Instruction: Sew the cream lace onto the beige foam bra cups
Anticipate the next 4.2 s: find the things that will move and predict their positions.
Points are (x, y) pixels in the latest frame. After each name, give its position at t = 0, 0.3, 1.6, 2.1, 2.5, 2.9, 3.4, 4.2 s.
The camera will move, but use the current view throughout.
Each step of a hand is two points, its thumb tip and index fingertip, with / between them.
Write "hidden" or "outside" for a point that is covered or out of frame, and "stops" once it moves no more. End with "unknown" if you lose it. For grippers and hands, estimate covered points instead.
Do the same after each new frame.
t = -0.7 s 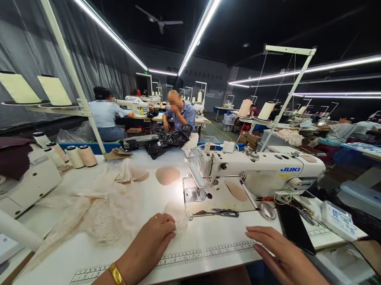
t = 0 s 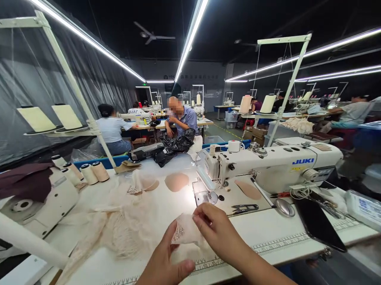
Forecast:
cream lace piece: (186, 230) (191, 233) (181, 229) (181, 224) (183, 226) (192, 230) (192, 230) (197, 204)
beige foam bra cup: (177, 182) (177, 182) (177, 182) (179, 180) (175, 183) (184, 224) (183, 220) hidden
left hand: (190, 250)/(187, 218) (175, 221)/(174, 221) (178, 185)/(177, 177) (179, 184)/(178, 176) (176, 185)/(174, 185) (187, 232)/(175, 230) (192, 231)/(187, 225) (195, 209)/(198, 215)
right hand: (194, 215)/(194, 221) (200, 212)/(205, 221) (195, 212)/(199, 212) (194, 213)/(198, 214) (197, 209)/(200, 211) (201, 206)/(201, 208) (204, 210)/(200, 207) (215, 205)/(210, 212)

